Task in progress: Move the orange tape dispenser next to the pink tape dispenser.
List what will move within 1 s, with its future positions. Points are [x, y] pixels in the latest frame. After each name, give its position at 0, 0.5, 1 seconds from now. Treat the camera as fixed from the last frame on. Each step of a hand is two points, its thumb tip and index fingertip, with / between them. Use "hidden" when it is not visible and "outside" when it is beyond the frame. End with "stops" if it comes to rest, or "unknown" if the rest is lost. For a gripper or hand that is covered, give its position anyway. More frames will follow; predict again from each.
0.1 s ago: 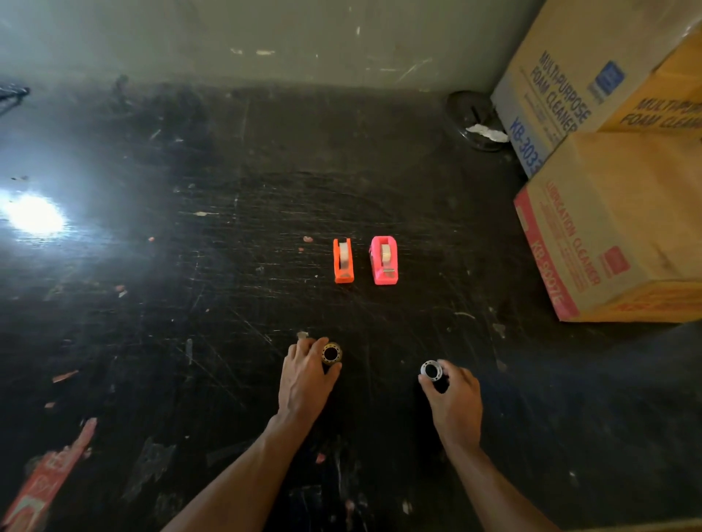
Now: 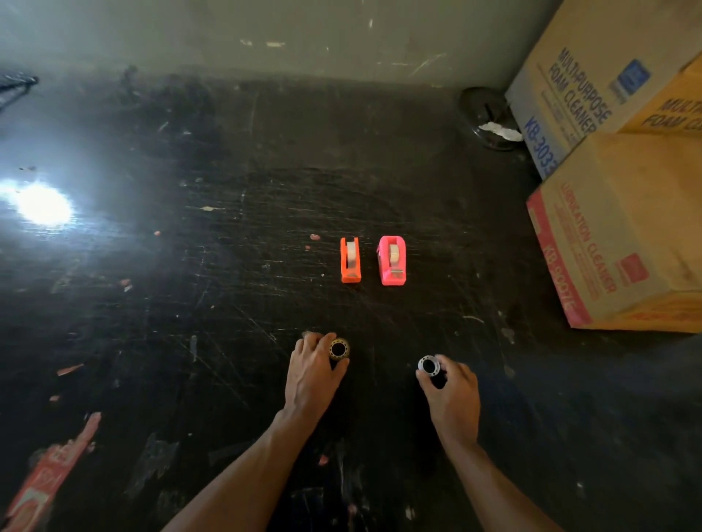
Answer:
small yellowish tape roll: [339, 349] [352, 312] [355, 311]
small clear tape roll with white core: [428, 365] [392, 313] [389, 311]
left hand: [345, 356]/[330, 326] [357, 317]/[343, 292] [360, 321]/[340, 291]
right hand: [421, 371]/[436, 358] [385, 318]/[398, 304] [380, 325]/[401, 301]

